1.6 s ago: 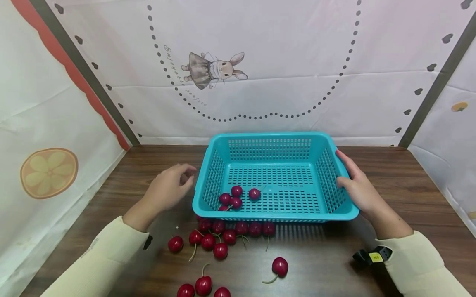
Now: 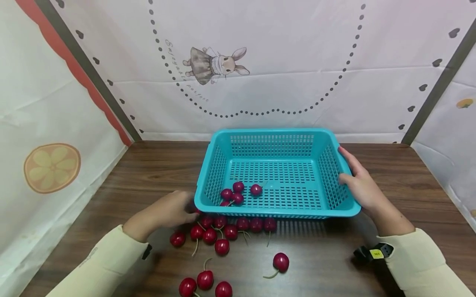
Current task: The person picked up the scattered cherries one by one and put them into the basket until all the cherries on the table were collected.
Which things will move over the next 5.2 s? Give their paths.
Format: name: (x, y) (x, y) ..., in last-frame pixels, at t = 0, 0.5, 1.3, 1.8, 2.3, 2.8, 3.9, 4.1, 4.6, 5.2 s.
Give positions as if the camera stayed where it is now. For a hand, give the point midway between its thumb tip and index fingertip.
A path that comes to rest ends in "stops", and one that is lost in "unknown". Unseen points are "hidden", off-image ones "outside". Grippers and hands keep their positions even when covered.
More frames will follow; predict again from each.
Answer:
small red cherry: hidden (184, 197) (181, 168) (207, 168) (229, 175) (233, 184) (233, 187) stops
left hand: (194, 209) (178, 200) (175, 172) (201, 172) (223, 180) (226, 187) (230, 188) (230, 180) (195, 175) (168, 216)

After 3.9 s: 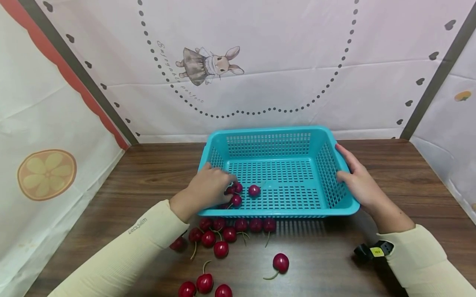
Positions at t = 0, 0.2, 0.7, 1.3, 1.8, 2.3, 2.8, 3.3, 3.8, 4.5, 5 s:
red cherry: (178, 243) (178, 243) (178, 243) (178, 243) (178, 243) (172, 239) (163, 210) (185, 184) (216, 175) (230, 175) (229, 178)
left hand: (227, 189) (227, 182) (191, 177) (165, 220) (170, 238) (168, 237) (158, 213) (180, 187) (211, 178) (224, 178) (222, 181)

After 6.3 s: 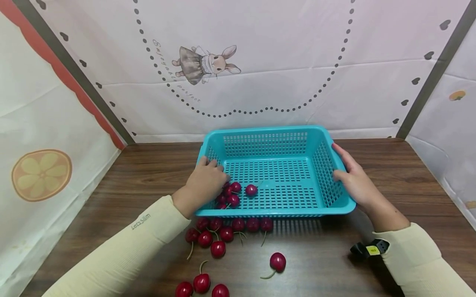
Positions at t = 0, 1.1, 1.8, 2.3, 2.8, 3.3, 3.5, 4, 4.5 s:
red cherry: (202, 224) (202, 224) (202, 224) (201, 224) (197, 221) (188, 214) (186, 211) (174, 187) (175, 175)
left hand: (218, 184) (204, 173) (185, 212) (197, 212) (194, 216) (185, 215) (181, 212) (168, 191) (168, 179)

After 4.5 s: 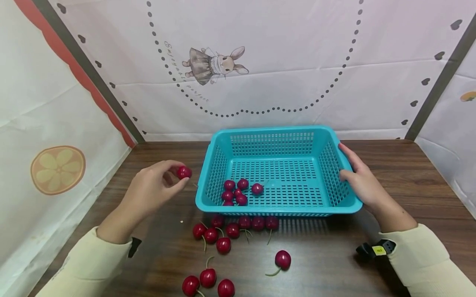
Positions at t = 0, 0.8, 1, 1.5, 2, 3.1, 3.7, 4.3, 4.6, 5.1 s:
red cherry: (184, 172) (212, 172) (221, 174) (236, 178) (242, 184) (240, 188) (247, 192) stops
left hand: (178, 176) (206, 175) (215, 177) (229, 179) (234, 185) (231, 189) (232, 188) (232, 184) (229, 173) (197, 171)

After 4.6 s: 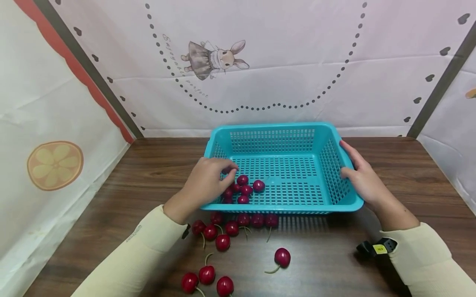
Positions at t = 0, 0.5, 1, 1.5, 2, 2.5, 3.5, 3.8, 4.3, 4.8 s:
red cherry: (198, 227) (198, 227) (198, 227) (198, 227) (198, 227) (195, 220) (185, 176) (201, 174) (227, 173) (237, 181)
left hand: (229, 171) (195, 168) (183, 199) (189, 220) (191, 227) (187, 222) (179, 179) (195, 176) (221, 176) (231, 181)

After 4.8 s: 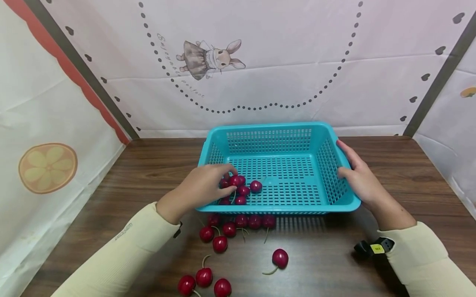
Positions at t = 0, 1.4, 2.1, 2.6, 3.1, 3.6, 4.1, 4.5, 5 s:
red cherry: (234, 181) (235, 191) (236, 196) stops
red cherry: (207, 233) (207, 233) (207, 233) (207, 233) (207, 233) (207, 233) (207, 233) (206, 235) (218, 248)
left hand: (227, 182) (227, 191) (227, 189) (223, 175) (196, 189) (196, 231) (198, 236) (198, 237) (215, 251)

